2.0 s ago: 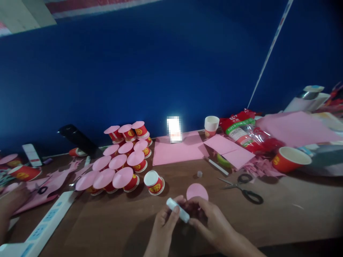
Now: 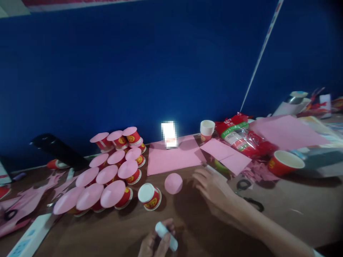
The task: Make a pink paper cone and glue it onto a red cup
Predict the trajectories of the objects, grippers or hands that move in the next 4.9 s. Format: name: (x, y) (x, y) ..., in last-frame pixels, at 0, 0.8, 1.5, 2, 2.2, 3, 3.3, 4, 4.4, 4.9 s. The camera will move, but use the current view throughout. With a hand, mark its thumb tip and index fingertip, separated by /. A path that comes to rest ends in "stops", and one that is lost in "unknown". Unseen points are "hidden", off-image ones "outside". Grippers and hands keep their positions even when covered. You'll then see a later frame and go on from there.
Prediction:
white and blue glue tube: hidden (176, 191) (150, 191) (169, 179) (188, 165) (195, 174) (194, 179) (192, 183) (193, 185) (192, 182)
pink paper cone: (174, 183) (172, 183) (152, 186) (144, 191) stops
red paper cup: (149, 197) (149, 198) (145, 227) (166, 212) (175, 191) (176, 185) stops
right hand: (200, 186)/(193, 180) (181, 197)/(176, 188) (154, 196)/(154, 192) (172, 184)/(170, 183) (190, 171)/(189, 163) (198, 174)/(195, 172) (196, 180)/(194, 177) (193, 186)/(191, 181) (193, 186)/(191, 184) (193, 184)/(191, 180)

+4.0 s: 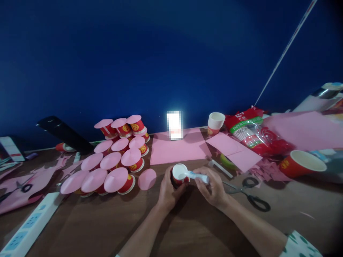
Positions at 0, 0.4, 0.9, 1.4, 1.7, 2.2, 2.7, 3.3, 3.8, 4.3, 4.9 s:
white and blue glue tube: (197, 176) (197, 178) (197, 175) (196, 176) (200, 178) (202, 166) (200, 171) (201, 174) (200, 177) (202, 177) (202, 172)
right hand: (198, 179)/(195, 174) (198, 180)/(196, 177) (198, 178)/(195, 173) (197, 178)/(196, 176) (199, 177)/(198, 177) (201, 165)/(200, 166) (198, 173)/(198, 170) (197, 176)/(198, 175) (198, 180)/(198, 176) (199, 178)/(199, 177) (200, 173)/(199, 166)

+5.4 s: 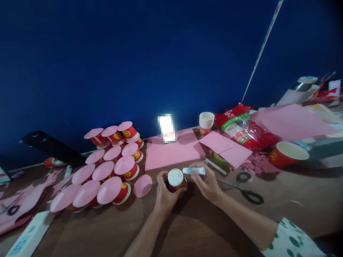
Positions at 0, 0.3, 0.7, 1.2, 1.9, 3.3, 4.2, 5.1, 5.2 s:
white and blue glue tube: (194, 171) (196, 169) (194, 193) (191, 196) (191, 195) (196, 190) (197, 169) (199, 168) (197, 171)
left hand: (182, 187)/(168, 173) (181, 188)/(175, 173) (183, 186)/(176, 174) (183, 186)/(176, 174) (183, 186)/(175, 174) (181, 186)/(172, 172) (186, 194)/(180, 175) (184, 190)/(180, 175) (185, 190)/(180, 176)
right hand: (193, 172)/(191, 169) (194, 170)/(193, 167) (187, 195)/(188, 189) (187, 195)/(185, 190) (187, 194)/(185, 190) (190, 190)/(191, 186) (194, 169)/(193, 169) (196, 167)/(196, 165) (194, 170)/(195, 170)

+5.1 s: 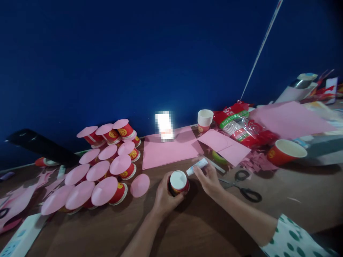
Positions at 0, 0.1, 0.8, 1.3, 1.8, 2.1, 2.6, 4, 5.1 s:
right hand: (194, 166)/(194, 164) (193, 169)/(194, 169) (192, 172)/(196, 173) (191, 169)/(192, 169) (191, 167)/(191, 168) (193, 165)/(194, 164) (192, 168)/(193, 169) (190, 166)/(190, 165) (193, 163)/(193, 162)

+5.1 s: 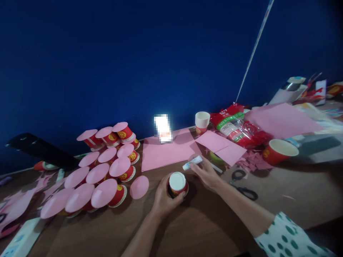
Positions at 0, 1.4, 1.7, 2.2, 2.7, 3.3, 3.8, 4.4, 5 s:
white and blue glue tube: (192, 163) (190, 183) stops
pink paper cone: (139, 187) (139, 187) (139, 187) (142, 185) (143, 197) (151, 213) (173, 216) (177, 180) (175, 174)
red paper cup: (178, 186) (169, 214) (165, 218) (178, 224) stops
left hand: (181, 192)/(176, 174) (180, 190)/(170, 170) (184, 196)/(167, 169) (149, 195)/(141, 177) (146, 211)/(140, 193) (152, 227)/(151, 208) (172, 237)/(160, 203) (170, 183)/(168, 179) (170, 174)/(167, 172)
right hand: (190, 163)/(190, 162) (213, 155)/(214, 155) (212, 161)/(211, 157) (205, 177)/(201, 171) (201, 210)/(194, 205) (188, 242)/(178, 223) (186, 232)/(182, 229) (188, 178)/(189, 173) (184, 171)/(185, 168)

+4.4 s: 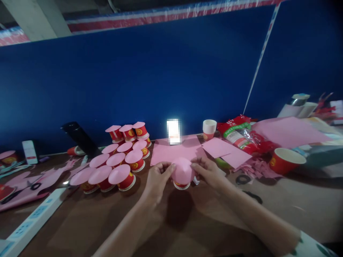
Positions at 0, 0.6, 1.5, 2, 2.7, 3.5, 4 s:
left hand: (176, 165)/(174, 165) (176, 162)/(173, 163) (176, 164)/(174, 167) (174, 167)/(174, 168) (176, 170)/(176, 169) (179, 174)/(176, 170) (177, 173)/(175, 170)

